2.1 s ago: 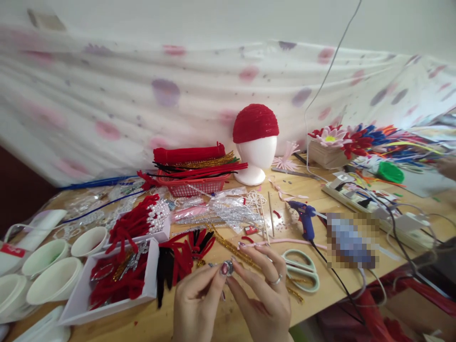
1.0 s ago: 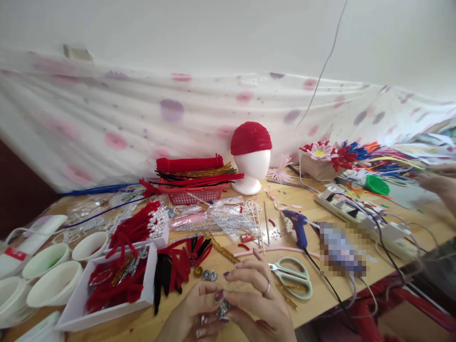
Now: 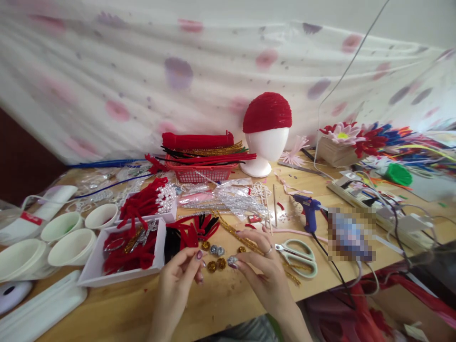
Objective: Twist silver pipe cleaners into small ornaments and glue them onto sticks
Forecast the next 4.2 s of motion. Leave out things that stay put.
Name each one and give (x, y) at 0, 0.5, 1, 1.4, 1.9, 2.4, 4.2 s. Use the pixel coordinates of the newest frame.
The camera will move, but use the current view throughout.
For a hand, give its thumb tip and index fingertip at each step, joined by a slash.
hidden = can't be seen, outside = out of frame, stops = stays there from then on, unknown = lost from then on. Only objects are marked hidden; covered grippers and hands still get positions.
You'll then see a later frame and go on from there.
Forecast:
coiled silver pipe cleaner ornament: (232, 261) (222, 262) (194, 267) (201, 256) (210, 257) stops
gold pipe cleaner: (239, 237) (239, 237) (239, 237) (238, 237) (245, 241) (256, 256) (273, 127)
left hand: (204, 253)/(205, 257) (221, 263)/(230, 252) (197, 268)/(197, 265) (200, 259)/(208, 247) (203, 247)/(214, 245) (238, 232)/(240, 222) (250, 132)/(250, 126)
right hand: (240, 256)/(234, 262) (226, 257)/(221, 274) (257, 232)/(249, 238) (250, 244)/(243, 241) (256, 240)/(252, 243) (259, 239)/(255, 240) unknown

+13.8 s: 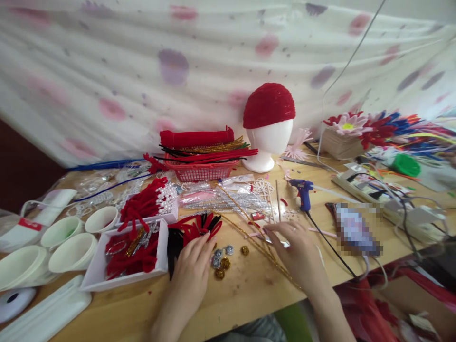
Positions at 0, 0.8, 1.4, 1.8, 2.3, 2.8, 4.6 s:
gold pipe cleaner: (261, 251) (261, 251) (261, 251) (261, 251) (261, 251) (261, 251) (272, 258)
left hand: (203, 257)/(216, 241) (188, 264)/(211, 252) (191, 268)/(206, 263) (190, 265)/(204, 262) (184, 259)/(192, 249) (188, 259)/(197, 253) (245, 229)/(242, 219)
right hand: (265, 231)/(261, 232) (254, 196)/(247, 193) (230, 200)/(231, 195) (228, 197)/(230, 192) (239, 187)/(236, 186) (231, 192)/(232, 185) outside/(425, 224)

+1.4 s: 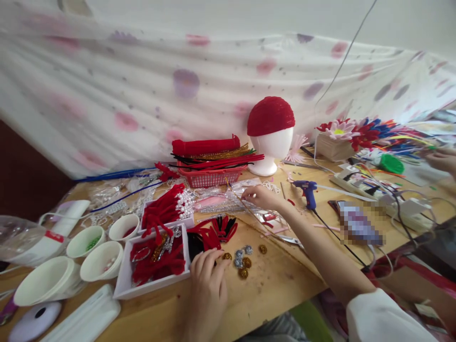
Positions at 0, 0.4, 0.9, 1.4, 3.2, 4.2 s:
gold pipe cleaner: (276, 244) (276, 244) (276, 244) (276, 244) (289, 254) (255, 227)
left hand: (215, 270)/(230, 263) (214, 267)/(228, 262) (209, 261)/(215, 251) (212, 261)/(219, 255) (260, 229)/(255, 220) (243, 263)/(250, 259)
right hand: (242, 202)/(242, 198) (240, 200)/(240, 195) (251, 189)/(247, 189) (242, 195)/(241, 188) (449, 215)/(419, 208) (304, 246)/(288, 231)

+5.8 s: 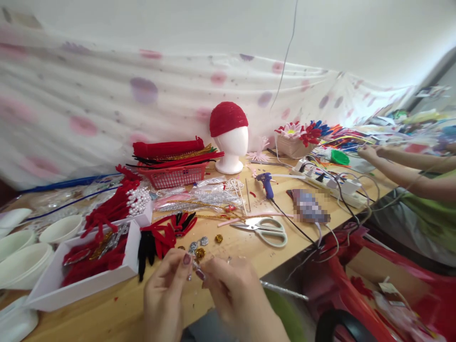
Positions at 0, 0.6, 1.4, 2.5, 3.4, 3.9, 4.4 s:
silver pipe cleaner: (249, 280) (262, 269) (275, 258) (266, 268) (267, 262) (252, 281) (250, 253)
left hand: (189, 256)/(190, 265) (197, 266)/(198, 278) (197, 281)/(199, 293) (200, 270)/(199, 281) (205, 274)/(208, 281) (199, 257)/(203, 263) (205, 280)/(205, 294)
right hand: (206, 272)/(202, 288) (226, 260)/(218, 272) (234, 273)/(222, 287) (227, 268)/(222, 281) (228, 264)/(222, 273) (218, 274)/(214, 294) (223, 263)/(220, 277)

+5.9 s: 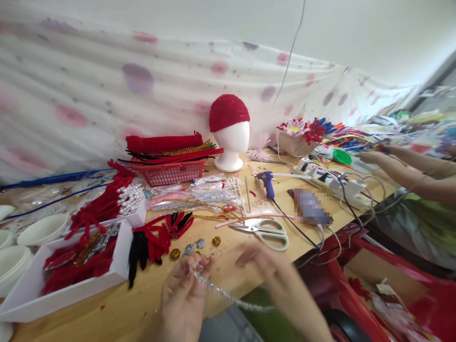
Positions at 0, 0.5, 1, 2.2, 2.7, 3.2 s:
silver pipe cleaner: (227, 296) (256, 304) (256, 297) (209, 296) (203, 283) (205, 281)
left hand: (190, 270)/(189, 267) (205, 279)/(202, 287) (228, 298)/(230, 303) unknown
right hand: (257, 255)/(247, 260) (333, 207)/(322, 200) (238, 296)/(238, 311) (218, 296)/(219, 315) (210, 291)/(203, 301) (206, 281)/(201, 286)

